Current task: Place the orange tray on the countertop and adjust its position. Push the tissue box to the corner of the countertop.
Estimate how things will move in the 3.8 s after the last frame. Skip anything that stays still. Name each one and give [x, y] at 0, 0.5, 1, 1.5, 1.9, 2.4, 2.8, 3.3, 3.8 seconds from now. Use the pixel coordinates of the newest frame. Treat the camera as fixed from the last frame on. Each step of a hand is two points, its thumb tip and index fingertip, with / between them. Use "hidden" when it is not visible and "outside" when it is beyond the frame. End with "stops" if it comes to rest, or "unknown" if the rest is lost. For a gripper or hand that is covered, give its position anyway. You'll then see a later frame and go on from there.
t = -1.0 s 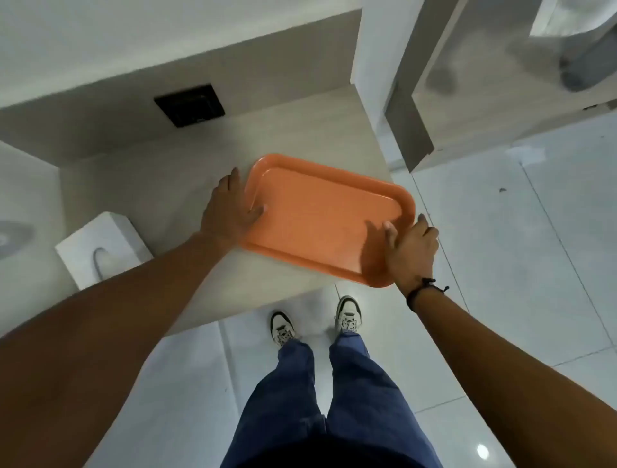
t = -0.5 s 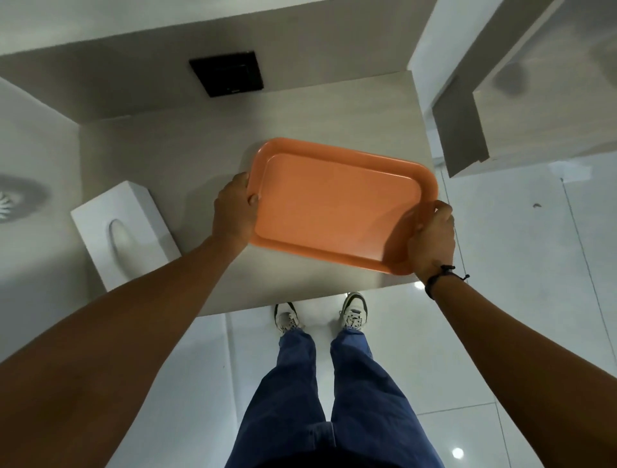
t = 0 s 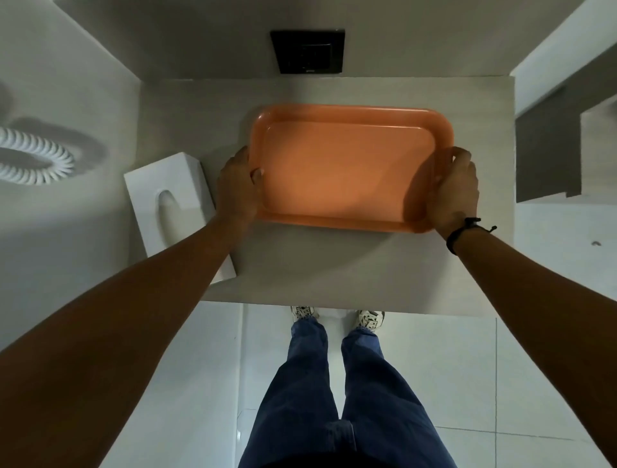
orange plastic tray: [351, 168] [343, 156] [344, 153] [341, 131] [337, 133] stops
white tissue box: [176, 219] [176, 219] [176, 219] [176, 219] [176, 219] [164, 230] [156, 202] [153, 150] [141, 138]
left hand: [258, 168]/[254, 153] [254, 159]/[241, 145] [296, 201]/[247, 172] [294, 180]/[247, 151] [258, 184]/[205, 152] [212, 226]/[143, 227] [203, 206]/[136, 195] [195, 163]/[133, 136] [187, 166]/[127, 141]
right hand: [448, 182]/[452, 159] [438, 163]/[450, 135] [388, 208]/[435, 180] [385, 187]/[433, 156] [321, 220]/[348, 164] [270, 270]/[262, 224] [270, 268]/[262, 222] [270, 267]/[262, 222] [234, 246]/[237, 202]

